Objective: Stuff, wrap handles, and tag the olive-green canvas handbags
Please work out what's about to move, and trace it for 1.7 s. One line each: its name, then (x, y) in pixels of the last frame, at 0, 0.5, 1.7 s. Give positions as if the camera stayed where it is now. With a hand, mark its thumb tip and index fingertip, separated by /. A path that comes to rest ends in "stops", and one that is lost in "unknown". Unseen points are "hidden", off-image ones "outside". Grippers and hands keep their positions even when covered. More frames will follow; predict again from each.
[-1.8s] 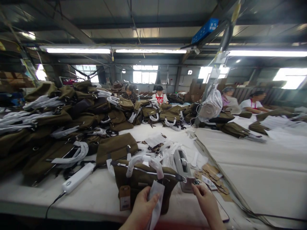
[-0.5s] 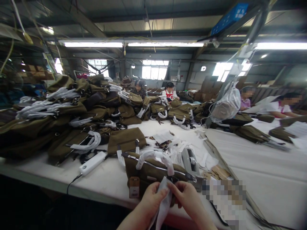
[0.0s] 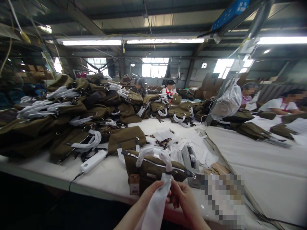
white wrapping strip: (157, 204) (163, 201) (159, 191)
right hand: (172, 179)/(171, 194) (172, 192)/(168, 201) (151, 192)/(152, 209)

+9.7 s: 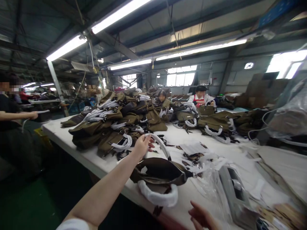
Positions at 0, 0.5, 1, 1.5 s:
left hand: (152, 133)/(152, 139) (182, 183)/(181, 190) (154, 176)/(154, 181) (136, 201)/(140, 196)

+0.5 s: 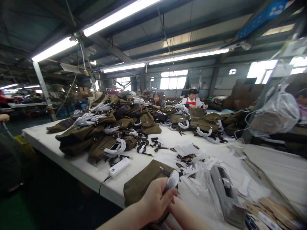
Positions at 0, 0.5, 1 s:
left hand: (174, 188)/(174, 195) (148, 182)/(148, 187) (129, 212)/(133, 205)

